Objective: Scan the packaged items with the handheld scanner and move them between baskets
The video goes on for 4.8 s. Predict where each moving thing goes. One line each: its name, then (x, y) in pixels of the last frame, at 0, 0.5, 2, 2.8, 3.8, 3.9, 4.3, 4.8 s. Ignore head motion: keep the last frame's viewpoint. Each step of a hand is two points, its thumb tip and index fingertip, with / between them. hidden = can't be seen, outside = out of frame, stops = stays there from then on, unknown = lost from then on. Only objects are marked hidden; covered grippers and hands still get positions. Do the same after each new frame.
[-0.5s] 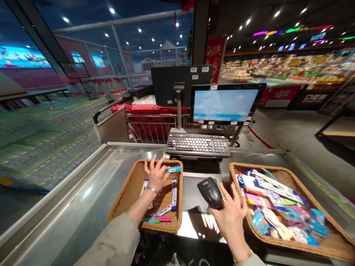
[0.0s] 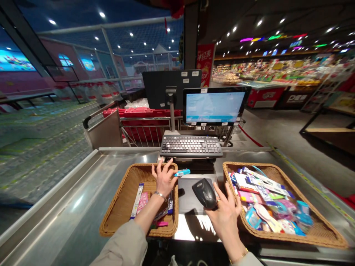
black handheld barcode scanner: (204, 193) (206, 193) (215, 195) (243, 201) (269, 205) (271, 205) (275, 202) (276, 198)
small blue candy pack: (183, 173) (189, 175) (198, 174) (218, 175) (233, 170) (234, 170) (236, 166) (233, 170)
left hand: (177, 175)/(176, 174) (184, 176)/(184, 175) (193, 176)/(193, 175) (215, 176)/(214, 173) (234, 171)/(233, 168) (234, 170)/(233, 167) (236, 166)/(235, 165) (233, 166)/(231, 158)
right hand: (209, 204)/(208, 200) (211, 204)/(210, 197) (221, 208)/(220, 200) (246, 210)/(248, 208) (270, 213)/(272, 217) (271, 212)/(275, 214) (273, 207)/(278, 209) (272, 203)/(277, 205)

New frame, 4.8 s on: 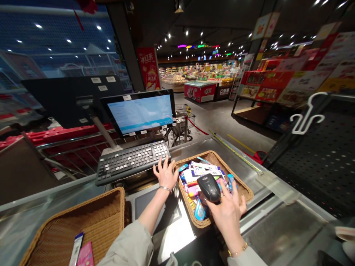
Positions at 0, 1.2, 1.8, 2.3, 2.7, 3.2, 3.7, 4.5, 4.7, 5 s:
black handheld barcode scanner: (209, 188) (154, 210) (149, 217) (147, 219) (148, 220) (147, 221) (147, 221) (148, 219) (146, 221) (145, 221)
left hand: (177, 169)/(175, 162) (107, 223)/(108, 210) (90, 243)/(96, 230) outside outside outside outside (87, 239)/(88, 236) (91, 236)/(92, 232) (99, 231)/(101, 225)
right hand: (206, 194)/(212, 192) (157, 223)/(159, 221) (149, 228)/(153, 225) (147, 229)/(152, 225) (148, 230)/(153, 226) (148, 231)/(153, 229) (147, 231)/(153, 226) (150, 230)/(154, 228) stops

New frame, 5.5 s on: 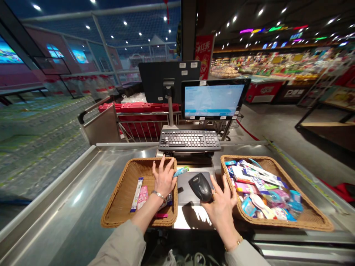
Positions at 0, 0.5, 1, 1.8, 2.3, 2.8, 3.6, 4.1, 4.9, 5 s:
black handheld barcode scanner: (200, 187) (203, 188) (211, 188) (246, 192) (265, 199) (293, 213) (314, 221) (258, 192) (206, 183) (203, 183)
long teal and green candy pack: (180, 172) (184, 171) (189, 170) (215, 169) (233, 171) (250, 178) (268, 192) (281, 208) stops
left hand: (175, 176)/(175, 175) (180, 174)/(180, 172) (185, 173)/(186, 172) (213, 172)/(213, 169) (232, 174)/(231, 171) (253, 184)/(249, 178) (276, 189)/(273, 177) (231, 173)/(229, 161) (169, 178)/(168, 167) (164, 180)/(163, 169)
right hand: (206, 195)/(205, 195) (208, 197)/(207, 196) (216, 198)/(214, 193) (245, 199)/(249, 196) (262, 205)/(267, 209) (290, 218)/(292, 223) (309, 224)/(309, 229) (257, 197)/(260, 202) (208, 192)/(209, 191) (205, 191)/(206, 190)

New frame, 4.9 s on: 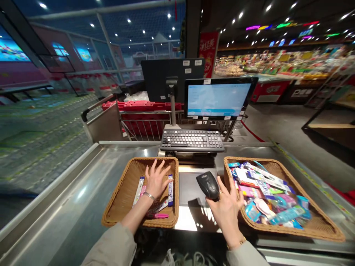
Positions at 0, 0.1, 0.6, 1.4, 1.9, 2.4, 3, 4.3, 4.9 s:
black handheld barcode scanner: (208, 185) (205, 186) (198, 186) (196, 187) (199, 187) (200, 187) stops
long pink candy stick: (157, 216) (157, 216) (157, 216) (157, 216) (156, 210) (155, 198) (153, 182) (184, 167) (188, 168)
left hand: (171, 179)/(170, 167) (165, 181)/(165, 170) (151, 191)/(153, 180) (140, 224)/(142, 216) (146, 210)/(146, 207) (148, 196)/(150, 192) (142, 182)/(144, 179) (173, 173)/(173, 168) (177, 172)/(178, 168)
right hand: (211, 195)/(211, 194) (208, 194)/(208, 192) (199, 194)/(201, 196) (196, 194)/(200, 197) (199, 194)/(202, 194) (201, 194)/(203, 197) (204, 197)/(205, 197) (207, 198)/(206, 197) (207, 200)/(205, 198)

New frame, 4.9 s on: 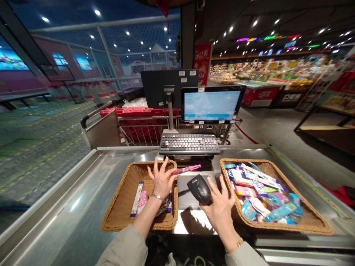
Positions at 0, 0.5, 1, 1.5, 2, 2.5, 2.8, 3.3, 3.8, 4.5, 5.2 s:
black handheld barcode scanner: (200, 189) (199, 190) (198, 192) (204, 191) (217, 190) (235, 192) (245, 193) (266, 196) (278, 198) (271, 192) (238, 186)
long pink candy stick: (186, 169) (186, 169) (186, 169) (188, 169) (199, 165) (217, 165) (225, 166) (238, 167) (248, 169) (247, 160) (245, 160)
left hand: (176, 174)/(176, 170) (176, 175)/(177, 170) (176, 174)/(176, 170) (178, 174)/(178, 169) (190, 170)/(189, 165) (208, 169)/(207, 164) (218, 168)/(217, 164) (231, 168)/(231, 165) (246, 168)/(245, 165) (244, 164)/(240, 157) unknown
right hand: (205, 200)/(203, 198) (205, 201)/(204, 200) (204, 202)/(203, 198) (210, 200)/(209, 196) (223, 200)/(221, 196) (237, 201)/(239, 200) (245, 200)/(248, 199) (266, 202)/(266, 202) (275, 202)/(279, 204) (268, 197)/(272, 196) (239, 194)/(240, 192)

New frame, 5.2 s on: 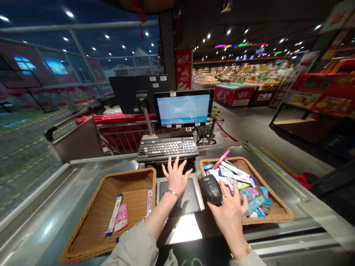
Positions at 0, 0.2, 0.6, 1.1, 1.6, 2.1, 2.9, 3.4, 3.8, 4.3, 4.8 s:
black handheld barcode scanner: (211, 189) (199, 189) (182, 193) (173, 197) (169, 197) (169, 196) (176, 194) (177, 195) (182, 195) stops
flat pink patterned packet: (121, 217) (121, 217) (121, 217) (121, 217) (121, 217) (121, 217) (121, 217) (124, 215) (137, 205) (138, 208) (139, 209)
right hand: (211, 197)/(213, 195) (200, 197)/(202, 196) (184, 202)/(186, 202) (174, 205)/(177, 206) (170, 205)/(173, 206) (169, 203)/(174, 206) (175, 201)/(179, 202) (178, 202)/(180, 203) (184, 204)/(185, 203) (184, 204)/(185, 204) (186, 204)/(186, 199)

